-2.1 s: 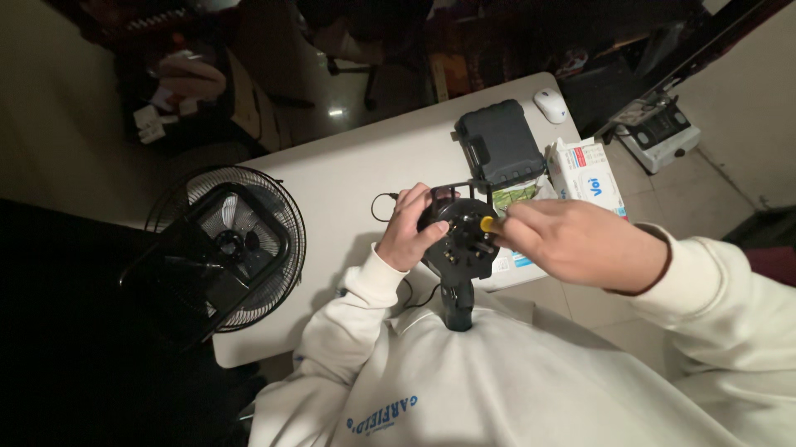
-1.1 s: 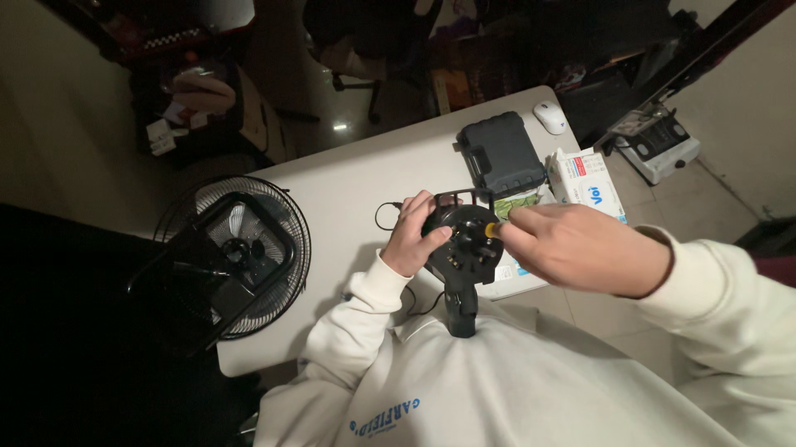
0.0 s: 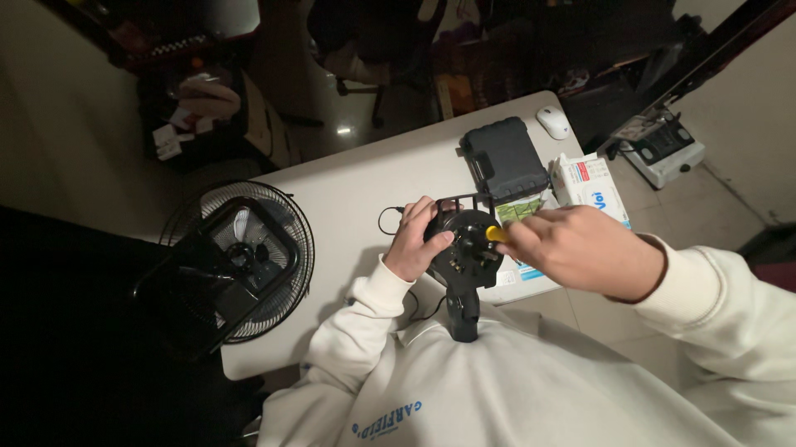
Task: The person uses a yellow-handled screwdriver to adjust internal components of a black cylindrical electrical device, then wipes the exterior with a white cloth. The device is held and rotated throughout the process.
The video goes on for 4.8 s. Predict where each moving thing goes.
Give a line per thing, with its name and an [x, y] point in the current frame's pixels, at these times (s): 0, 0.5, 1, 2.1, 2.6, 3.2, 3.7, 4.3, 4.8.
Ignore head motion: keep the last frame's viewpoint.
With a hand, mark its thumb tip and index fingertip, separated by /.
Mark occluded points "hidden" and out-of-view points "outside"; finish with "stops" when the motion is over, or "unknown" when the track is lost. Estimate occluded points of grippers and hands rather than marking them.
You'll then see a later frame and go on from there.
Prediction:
black fan motor housing: [463, 250] [462, 247] [466, 252] [465, 252] [472, 242] [470, 245] [466, 240] [479, 234] [488, 225]
yellow-handled screwdriver: [495, 233] [494, 233] [495, 240] [500, 239] [587, 159] [533, 221] [531, 212] [554, 195] [569, 196]
left hand: [450, 238]/[453, 211] [448, 237]/[452, 210] [451, 241]/[453, 215] [451, 241]/[457, 211] [453, 229]/[465, 206] [450, 232]/[457, 216] [445, 228]/[445, 212] [460, 220]/[466, 205] [465, 213]/[476, 192]
right hand: [510, 257]/[527, 238] [518, 256]/[529, 240] [534, 262]/[523, 248] [517, 257]/[530, 239] [603, 178]/[585, 172] [532, 220]/[527, 211] [524, 212]/[528, 203] [536, 201]/[533, 201] [544, 205]/[547, 201]

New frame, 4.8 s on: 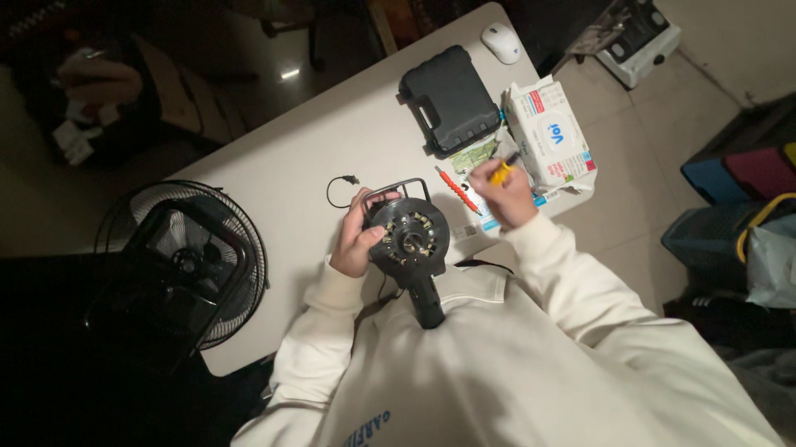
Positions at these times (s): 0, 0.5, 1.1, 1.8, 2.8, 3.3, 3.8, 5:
black fan motor housing: [408, 237] [414, 235] [409, 230] [404, 242] [378, 253] [386, 254] [387, 253] [348, 221]
yellow-handled screwdriver: [501, 173] [476, 169] [462, 166] [500, 187] [462, 234] [437, 310] [432, 314] [454, 223]
left hand: [379, 234]/[393, 198] [393, 224]/[403, 199] [385, 223]/[395, 193] [377, 240]/[391, 202] [343, 253]/[357, 209] [358, 251]/[374, 211] [356, 249]/[372, 209] [319, 229]/[325, 201]
right hand: [477, 185]/[479, 180] [472, 173]/[475, 165] [465, 170]/[464, 161] [463, 197]/[472, 184] [427, 255]/[428, 248] [409, 283]/[406, 279] [412, 283]/[401, 282] [436, 228]/[430, 229]

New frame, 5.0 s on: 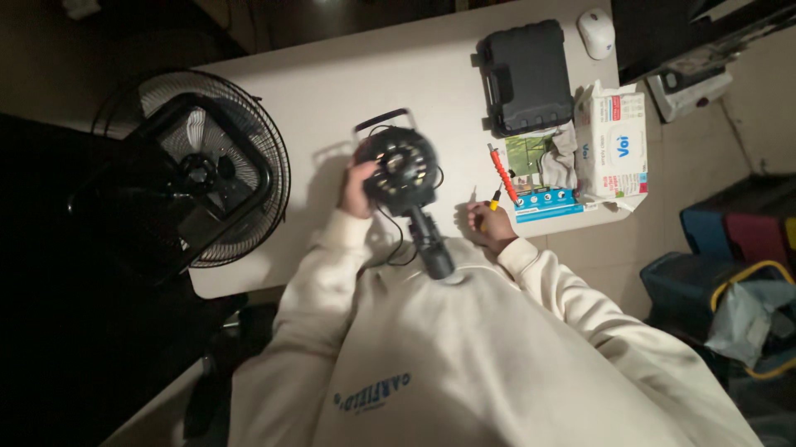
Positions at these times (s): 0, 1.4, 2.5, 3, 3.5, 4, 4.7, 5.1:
black fan motor housing: [399, 168] [369, 183] [464, 206] stops
yellow-handled screwdriver: [493, 205] [428, 165] [565, 180] [520, 271] [509, 273] [509, 271] [498, 276] [538, 268]
left hand: [368, 166]/[381, 138] [339, 182]/[350, 149] [433, 199]/[452, 159] [438, 193]/[456, 151] [441, 194]/[461, 156] [446, 198]/[461, 156] [450, 201]/[464, 157] [440, 198]/[456, 155]
right hand: [473, 204]/[465, 204] [431, 160]/[425, 152] [528, 179]/[534, 171] [476, 247]/[495, 245] [472, 240]/[489, 246] [479, 245]/[487, 242] [480, 239]/[486, 237] [500, 248]/[523, 254]

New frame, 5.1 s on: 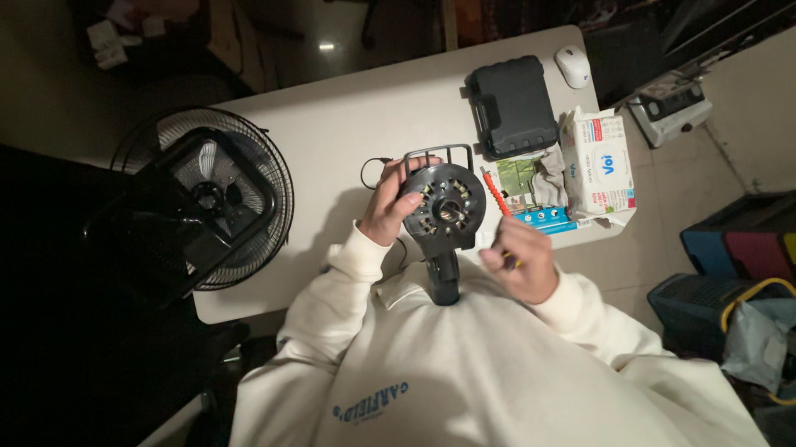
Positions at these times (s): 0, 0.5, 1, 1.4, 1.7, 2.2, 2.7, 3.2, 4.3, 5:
black fan motor housing: [443, 206] [444, 203] [445, 204] [446, 204] [446, 202] [449, 208] [452, 207] [452, 206] [455, 210] [463, 207]
yellow-handled screwdriver: [511, 261] [521, 239] [499, 233] [485, 233] [478, 233] [477, 241] [482, 243] [487, 239] [503, 237] [518, 236]
left hand: [415, 201]/[429, 164] [416, 196]/[433, 160] [420, 198]/[433, 161] [421, 196]/[434, 160] [426, 195]/[438, 160] [435, 198]/[441, 164] [439, 198]/[446, 160] [440, 196]/[443, 162] [449, 199]/[445, 168] [456, 195]/[447, 163]
right hand: [475, 245]/[496, 249] [507, 250]/[516, 230] [498, 244]/[506, 233] [497, 253]/[498, 238] [507, 264]/[486, 239] [500, 267]/[503, 252] [513, 280]/[497, 256] [504, 258]/[500, 239] [513, 252]/[530, 234] [529, 262]/[546, 239]

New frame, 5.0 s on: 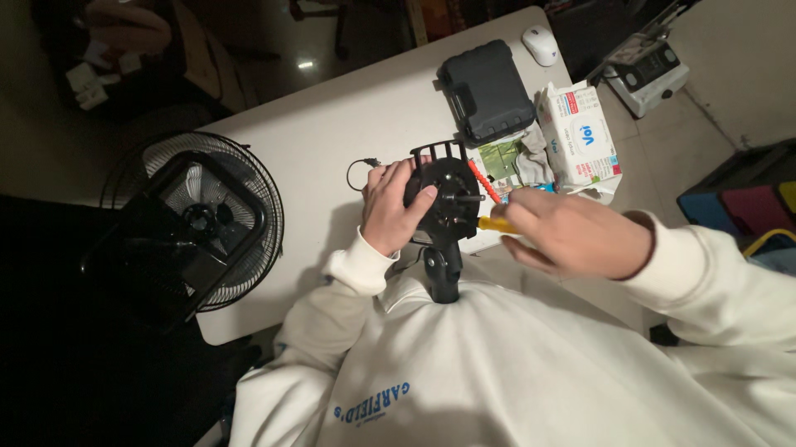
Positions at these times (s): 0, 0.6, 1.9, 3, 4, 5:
black fan motor housing: [442, 202] [440, 203] [435, 195] [415, 206] [427, 205] [441, 193]
yellow-handled screwdriver: [493, 223] [551, 151] [463, 200] stops
white wiping cloth: [532, 156] [532, 156] [576, 100] [441, 213] [464, 219] [501, 162]
left hand: [433, 192]/[421, 162] [417, 196]/[424, 163] [404, 181]/[422, 160] [375, 183]/[406, 163] [367, 166]/[409, 164] [411, 205]/[397, 190]
right hand: [509, 248]/[522, 224] [556, 154]/[557, 149] [560, 134]/[580, 128] [445, 236]/[441, 201] [452, 239]/[464, 200] [509, 175]/[482, 154]

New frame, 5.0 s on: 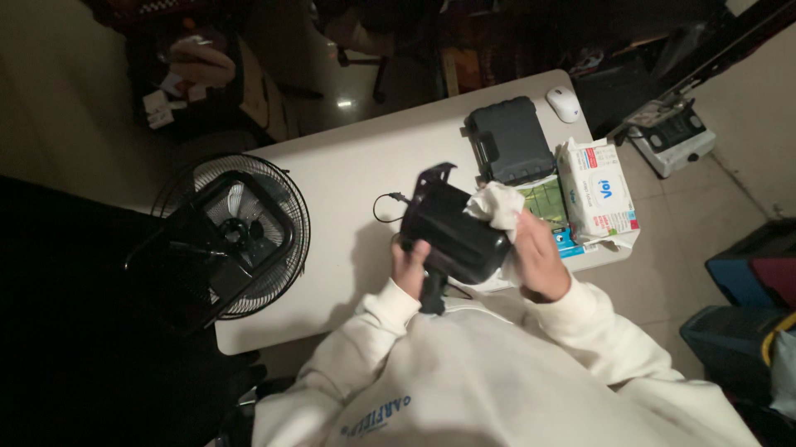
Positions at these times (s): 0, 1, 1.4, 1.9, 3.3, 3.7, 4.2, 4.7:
black fan motor housing: [453, 232] [458, 314] [464, 324] [464, 321] [470, 329] [459, 321] [470, 333] [447, 229]
white wiping cloth: [498, 206] [432, 252] [499, 254] [526, 251] [460, 302] [501, 291] [481, 342] [522, 223]
left hand: [423, 241]/[412, 226] [406, 292]/[460, 256] [414, 304]/[471, 267] [414, 303]/[471, 271] [422, 304]/[477, 274] [414, 298]/[470, 274] [416, 282]/[473, 272] [402, 215]/[446, 204]
right hand: [514, 219]/[490, 200] [460, 238]/[461, 234] [503, 261]/[511, 253] [538, 253]/[544, 246] [496, 297]/[482, 282] [513, 303]/[499, 291] [531, 345]/[499, 341] [529, 253]/[526, 236]

